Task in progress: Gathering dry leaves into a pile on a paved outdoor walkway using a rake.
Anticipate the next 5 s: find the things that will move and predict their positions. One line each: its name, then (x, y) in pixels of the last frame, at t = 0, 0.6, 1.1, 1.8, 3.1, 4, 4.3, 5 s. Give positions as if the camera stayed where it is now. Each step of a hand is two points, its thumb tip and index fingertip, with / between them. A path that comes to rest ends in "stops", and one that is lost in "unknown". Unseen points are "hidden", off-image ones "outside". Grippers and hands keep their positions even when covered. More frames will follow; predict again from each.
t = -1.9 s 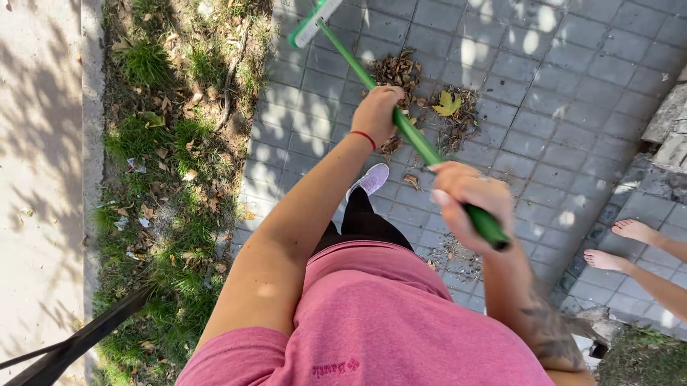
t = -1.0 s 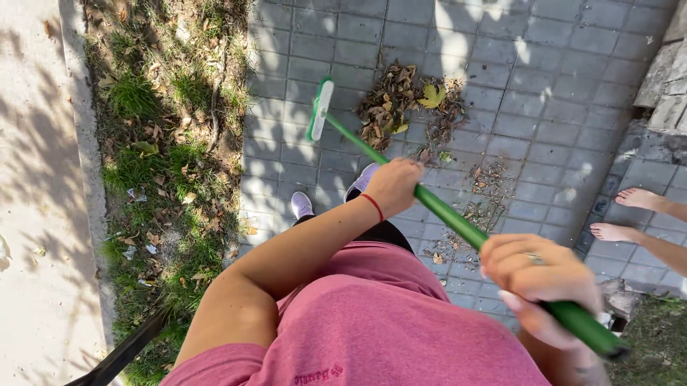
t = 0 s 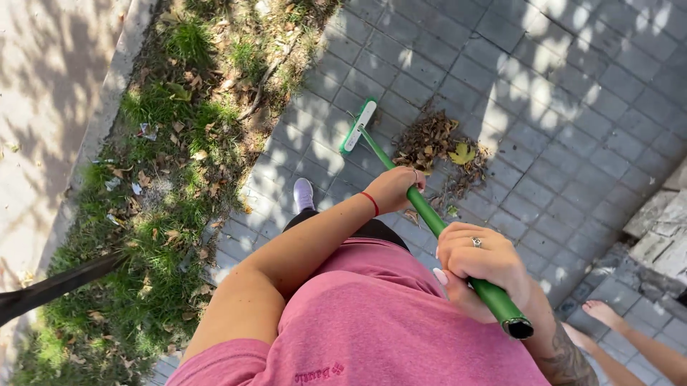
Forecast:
green broom with white head: (399, 178) (260, 124) (160, 43) outside outside outside outside outside
left hand: (414, 195)/(417, 190) (322, 160)/(320, 151) (258, 80)/(251, 84) outside outside outside outside outside
right hand: (446, 272)/(470, 278) (206, 202)/(235, 209) (50, 91)/(92, 98) outside outside outside outside outside

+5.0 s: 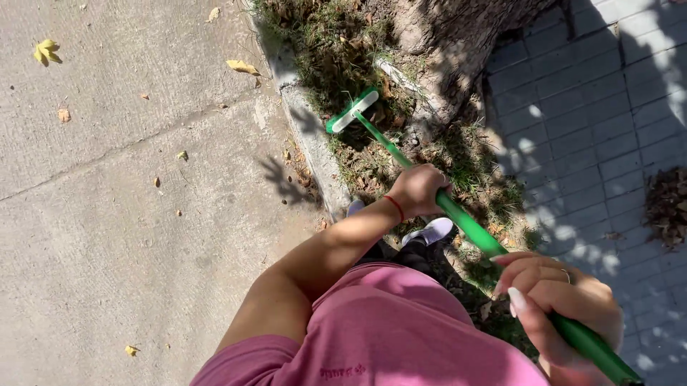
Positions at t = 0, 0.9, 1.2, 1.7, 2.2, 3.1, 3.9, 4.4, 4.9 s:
green broom with white head: (413, 172) (418, 187) (447, 224) (395, 146) (448, 228) (458, 230) (411, 178) (462, 223) (405, 173)
loose bunch of dry leaves: (381, 113) (386, 132) (397, 175) (391, 181) (395, 175) (401, 172) (387, 155) (389, 165) (403, 154)
left hand: (447, 197)/(440, 196) (429, 209)/(426, 207) (468, 256)/(464, 247) (398, 164)/(396, 160) (458, 255)/(456, 247) (462, 265)/(460, 258) (414, 203)/(414, 194) (480, 267)/(477, 254) (414, 204)/(413, 195)
right hand: (513, 292)/(527, 314) (501, 289)/(502, 309) (606, 370)/outside (446, 249)/(456, 263) (551, 365)/outside (555, 380)/outside (470, 277)/(473, 290) outside (484, 262)/(470, 265)

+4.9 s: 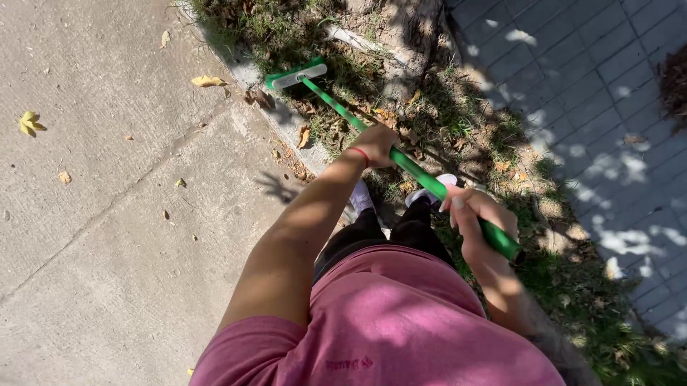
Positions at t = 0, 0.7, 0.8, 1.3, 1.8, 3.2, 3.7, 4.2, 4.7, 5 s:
green broom with white head: (369, 133) (404, 149) (380, 126) (441, 168) (396, 146) (351, 155) (431, 184) (424, 172) (530, 212) (439, 190)
loose bunch of dry leaves: (370, 116) (362, 127) (369, 120) (398, 130) (371, 128) (372, 131) (389, 129) (400, 129) (444, 157) (421, 151)
left hand: (395, 163)/(392, 154) (439, 178)/(434, 169) (412, 151)/(410, 144) (463, 199)/(457, 198) (433, 172)/(426, 166) (383, 172)/(381, 166) (473, 215)/(470, 208) (442, 193)/(438, 185) (530, 239)/(528, 230) (446, 204)/(446, 197)
right hand: (460, 198)/(448, 206) (545, 286)/(558, 300) (474, 238)/(496, 253) (544, 280)/(555, 310) (532, 275)/(537, 294) (434, 216)/(434, 223) (600, 365)/(616, 373) (528, 271)/(530, 287) outside (582, 336)/(587, 342)

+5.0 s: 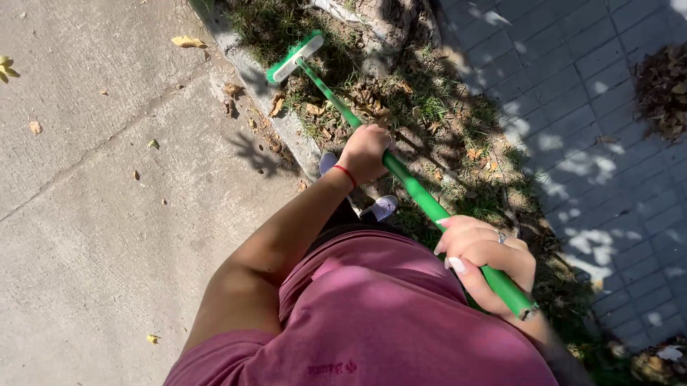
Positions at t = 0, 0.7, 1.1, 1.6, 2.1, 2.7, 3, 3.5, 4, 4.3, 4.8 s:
green broom with white head: (363, 131) (393, 171) (432, 166) (337, 145) (436, 160) (348, 172) (373, 191) (455, 205) (432, 212) (445, 216) (435, 206)
loose bunch of dry leaves: (365, 105) (366, 118) (381, 108) (377, 102) (423, 95) (425, 117) (425, 117) (443, 135) (425, 127) (433, 125) (414, 99)
left hand: (388, 163)/(387, 155) (419, 192)/(419, 186) (468, 201)/(463, 195) (360, 173)/(360, 167) (454, 196)/(450, 188) (375, 193)/(365, 187) (395, 208)/(388, 202) (472, 218)/(468, 212) (460, 229)/(453, 225) (457, 229)/(455, 226) (464, 225)/(452, 221)
right hand: (458, 260)/(461, 266) (473, 289)/(488, 297) (516, 383)/(537, 378) (397, 239)/(404, 244) (481, 308)/(497, 319) (431, 273)/(437, 282) (458, 291)/(467, 295) outside outside/(605, 384) (550, 379)/(562, 381) outside

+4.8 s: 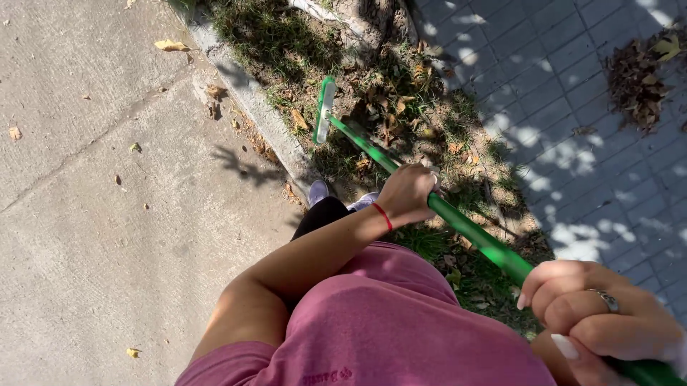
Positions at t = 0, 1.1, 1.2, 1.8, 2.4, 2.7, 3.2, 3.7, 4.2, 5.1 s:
green broom with white head: (399, 172) (326, 81) (350, 90) (403, 102) (447, 147) (445, 172) (431, 176) (457, 156) (498, 115) (534, 117)
loose bunch of dry leaves: (397, 99) (397, 99) (397, 99) outside (475, 57) (414, 87) stops
left hand: (436, 200)/(424, 197) (363, 138)/(351, 131) (376, 147)/(369, 141) (417, 166)/(413, 159) (441, 194)/(433, 191) (435, 210)/(431, 207) (413, 203)/(413, 200) (429, 181)/(429, 175) (462, 148)/(459, 144) (476, 136)/(477, 137)
right hand: (546, 341)/(580, 351) (388, 154)/(406, 163) (392, 156)/(409, 167) (432, 282)/(469, 297) (438, 301)/(459, 315) (510, 343)/(522, 357) (480, 297)/(496, 311) (564, 250)/(576, 245) (655, 156)/(658, 163) outside

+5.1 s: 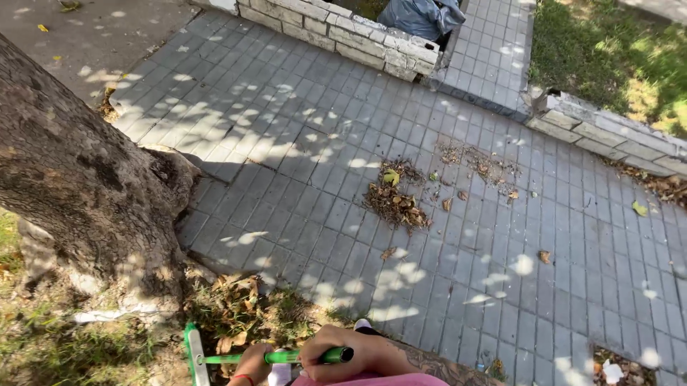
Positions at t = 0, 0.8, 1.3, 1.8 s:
green broom with white head: (251, 358) (369, 297) (311, 343) (383, 280)
loose bunch of dry leaves: (236, 311) (320, 276) (348, 271) (352, 271)
left hand: (270, 355)/(272, 354) (378, 295)/(372, 296) (310, 344)/(312, 343) (381, 279)/(382, 278)
right hand: (314, 367)/(320, 362) (486, 333)/(504, 315) (395, 345)/(395, 343) (454, 334)/(468, 321)

